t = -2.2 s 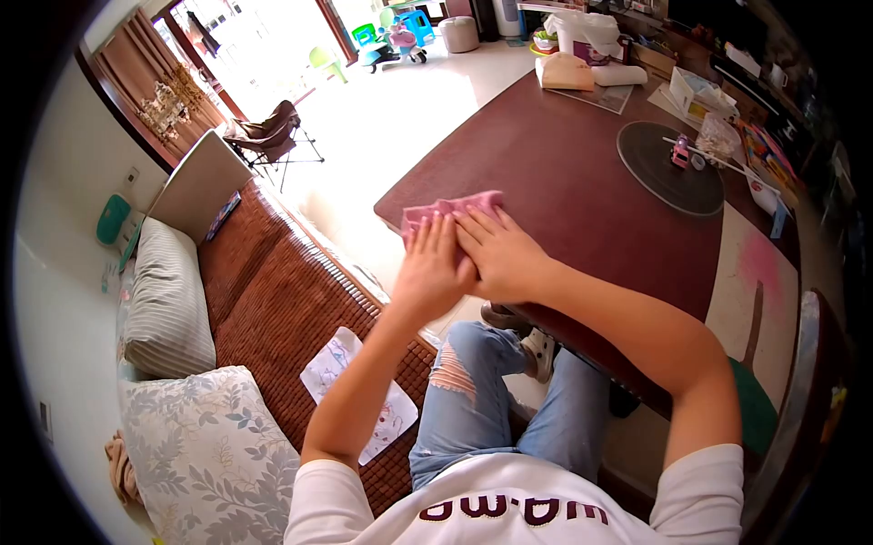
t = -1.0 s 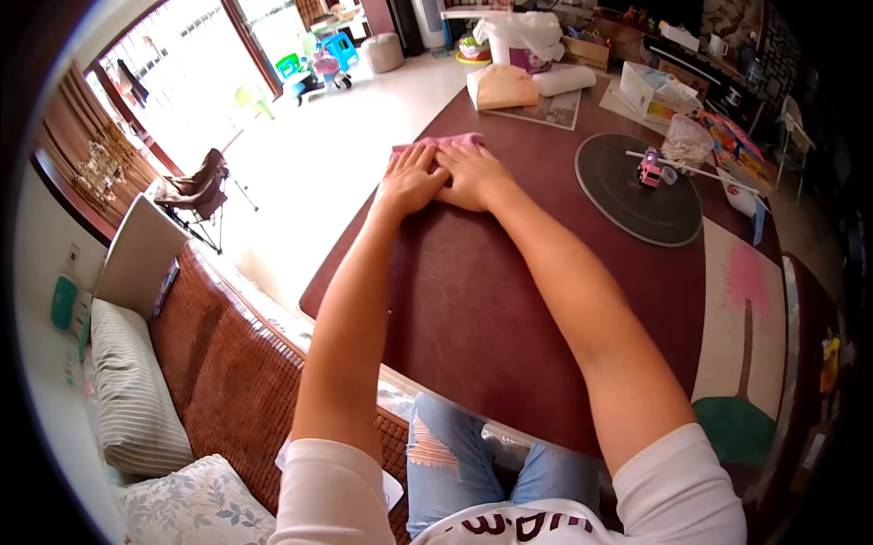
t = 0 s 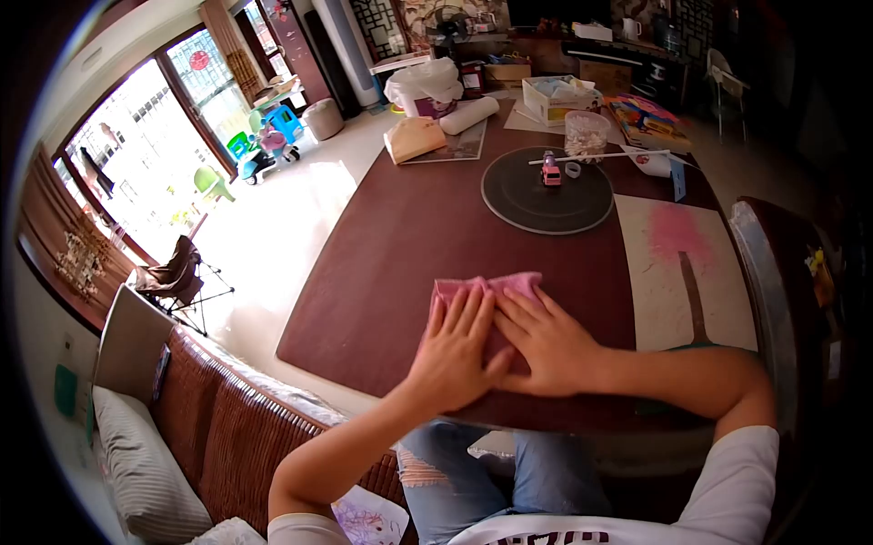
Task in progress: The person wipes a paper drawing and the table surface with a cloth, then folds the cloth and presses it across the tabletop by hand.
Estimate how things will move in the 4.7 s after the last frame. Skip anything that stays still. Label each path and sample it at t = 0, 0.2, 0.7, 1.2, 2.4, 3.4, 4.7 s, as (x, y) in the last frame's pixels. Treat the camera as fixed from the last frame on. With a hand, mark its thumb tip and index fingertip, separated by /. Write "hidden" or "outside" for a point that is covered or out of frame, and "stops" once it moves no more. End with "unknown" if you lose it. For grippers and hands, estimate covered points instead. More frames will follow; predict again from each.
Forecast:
pink cloth: (488, 311) (477, 227) (456, 162) (461, 185) (581, 320) (566, 197) (648, 262)
left hand: (505, 353)/(485, 290) (490, 255)/(472, 214) (464, 168)/(453, 153) (467, 197)/(454, 179) (575, 341)/(577, 296) (570, 210)/(561, 184) (651, 272)/(649, 234)
right hand: (497, 378)/(497, 304) (481, 278)/(482, 223) (461, 183)/(460, 158) (468, 214)/(466, 184) (580, 354)/(574, 297) (564, 199)/(553, 181) (654, 267)/(648, 234)

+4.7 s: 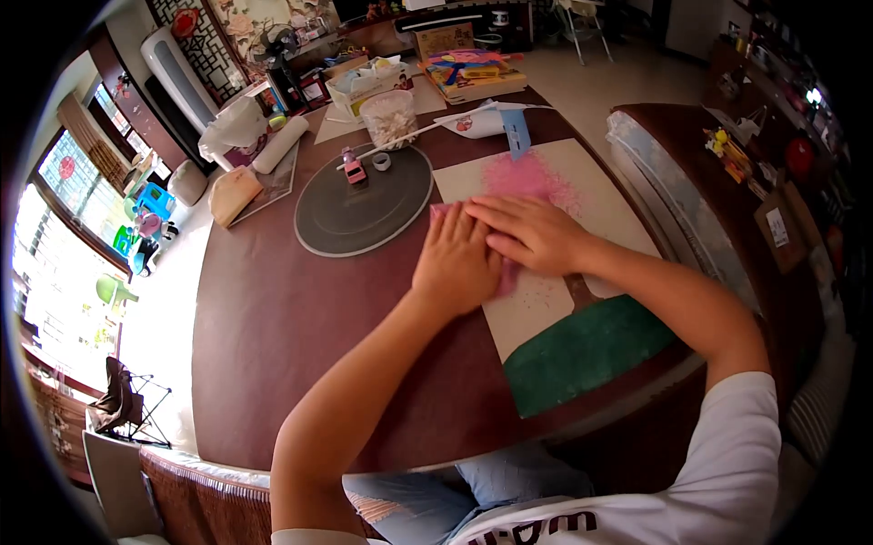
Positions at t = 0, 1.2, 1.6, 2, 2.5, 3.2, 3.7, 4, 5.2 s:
pink cloth: (486, 238) (557, 328) (612, 331) (563, 193) (541, 155) (497, 399) (280, 437) (227, 425) (362, 451)
left hand: (495, 248)/(479, 205) (561, 345)/(553, 293) (618, 353)/(614, 296) (573, 200)/(554, 165) (556, 164)/(535, 141) (511, 428)/(493, 372) (293, 459)/(262, 419) (227, 437)/(207, 408) (392, 474)/(343, 439)
right hand: (493, 244)/(475, 207) (564, 341)/(550, 298) (618, 350)/(611, 297) (568, 190)/(552, 163) (544, 151)/(532, 138) (505, 419)/(494, 361) (287, 454)/(257, 410) (222, 433)/(202, 400) (387, 471)/(342, 431)

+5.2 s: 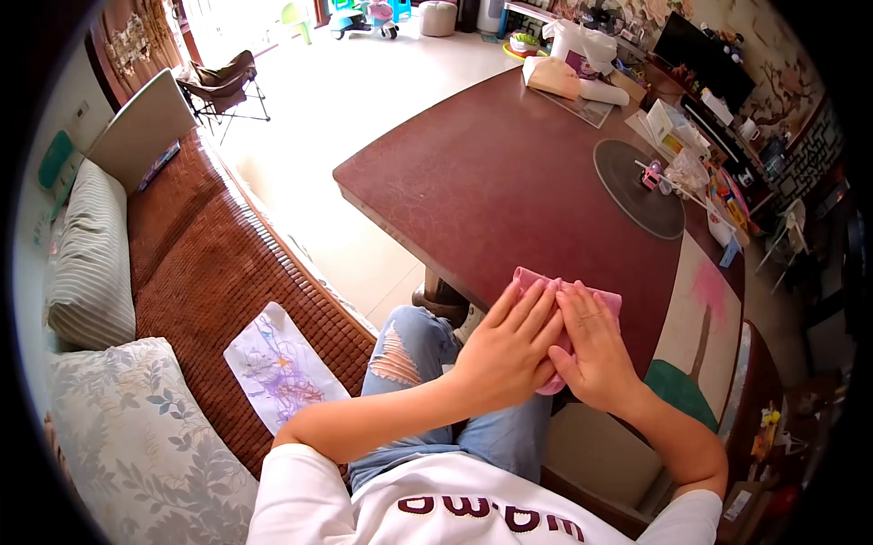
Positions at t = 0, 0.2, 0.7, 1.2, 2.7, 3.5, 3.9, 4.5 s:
pink cloth: (561, 322) (521, 299) (461, 266) (537, 323) (415, 198) (459, 222) (530, 271) (521, 113)
left hand: (557, 358)/(567, 301) (513, 338)/(524, 283) (459, 309)/(461, 243) (523, 378)/(540, 319) (418, 193)/(421, 168) (464, 241)/(457, 199) (527, 293)/(531, 243) (517, 114)/(518, 102)
right hand: (552, 353)/(565, 295) (513, 330)/(523, 270) (461, 292)/(458, 238) (539, 359)/(535, 309) (422, 196)/(414, 159) (466, 238)/(458, 193) (530, 299)/(535, 243) (524, 118)/(523, 99)

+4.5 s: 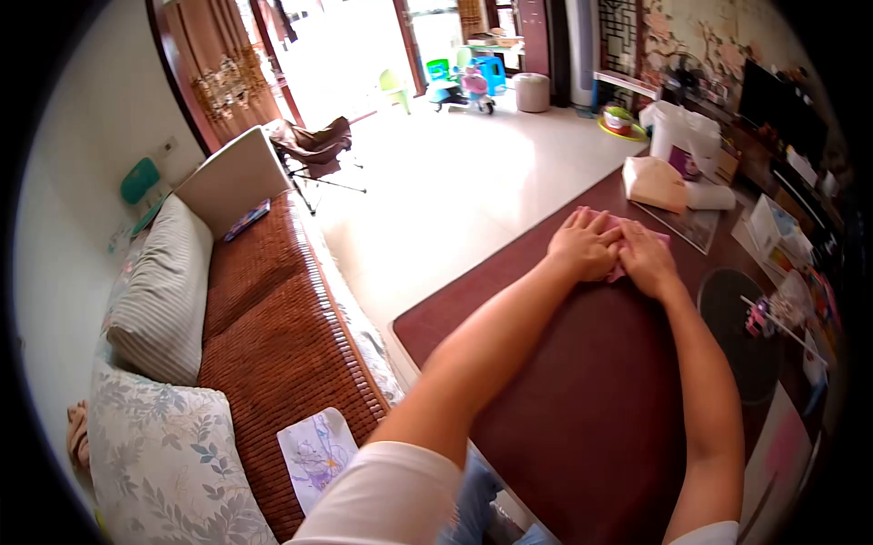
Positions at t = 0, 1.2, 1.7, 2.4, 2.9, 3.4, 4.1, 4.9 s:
pink cloth: (621, 241) (597, 499) (645, 374) (654, 258) (647, 354) outside (701, 307) (692, 350)
left hand: (616, 247)/(617, 226) (570, 527)/(610, 487) (632, 388)/(653, 348) (648, 263)/(652, 239) (637, 365)/(648, 331) outside/(641, 534) (694, 313)/(706, 286) (683, 359)/(696, 325)
right hand: (623, 248)/(623, 220) (579, 527)/(611, 482) (636, 395)/(657, 342) (656, 263)/(661, 237) (646, 368)/(659, 328) outside/(648, 536) (705, 316)/(714, 283) (691, 367)/(703, 325)

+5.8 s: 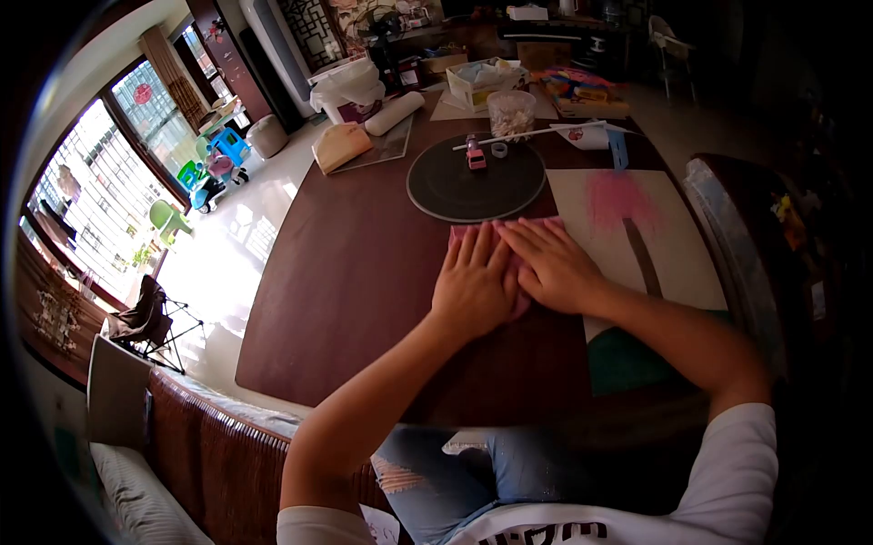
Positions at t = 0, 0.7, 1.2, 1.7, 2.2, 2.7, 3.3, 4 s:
pink cloth: (506, 259) (492, 196) (565, 368) (577, 270) (547, 174) (531, 258) (307, 349) (283, 329)
left hand: (512, 270)/(503, 230) (494, 206)/(486, 179) (567, 393)/(567, 344) (581, 281)/(576, 239) (551, 178)/(542, 157) (531, 276)/(528, 240) (303, 365)/(296, 328) (281, 342)/(272, 318)
right hand: (520, 273)/(503, 227) (501, 202)/(489, 174) (580, 390)/(574, 338) (590, 283)/(578, 234) (557, 178)/(544, 155) (543, 273)/(533, 230) (312, 362)/(296, 322) (287, 336)/(273, 309)

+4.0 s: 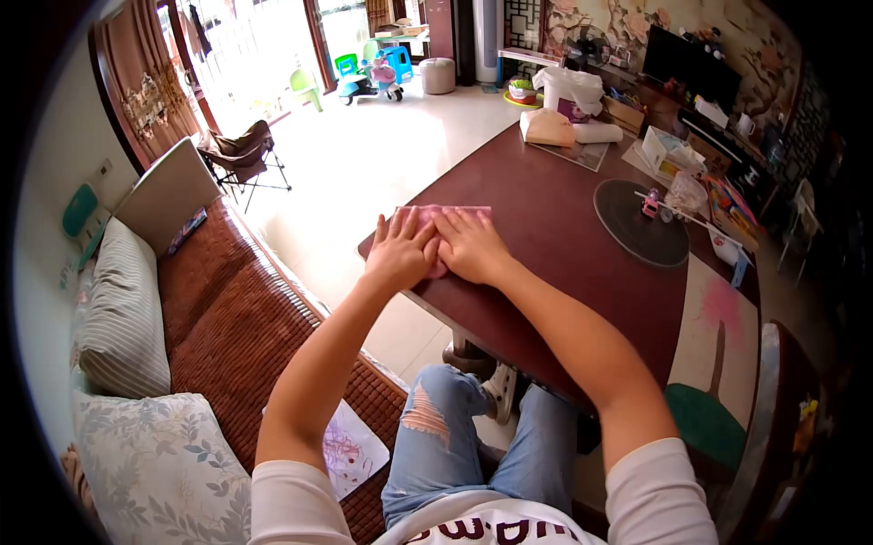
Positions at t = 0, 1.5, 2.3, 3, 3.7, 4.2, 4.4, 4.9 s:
pink cloth: (439, 234) (497, 158) (559, 337) (556, 195) (551, 184) (584, 319) (604, 375) (607, 251)
left hand: (436, 243)/(431, 220) (490, 160)/(486, 146) (553, 361)/(566, 317) (559, 199)/(554, 177) (549, 198)/(549, 178) (581, 337)/(585, 294) (602, 400)/(614, 351) (608, 261)/(610, 227)
right hand: (443, 242)/(440, 213) (492, 158)/(496, 144) (559, 360)/(568, 317) (561, 200)/(563, 179) (558, 189)/(559, 171) (588, 342)/(594, 305) (607, 403)/(621, 359) (609, 267)/(618, 236)

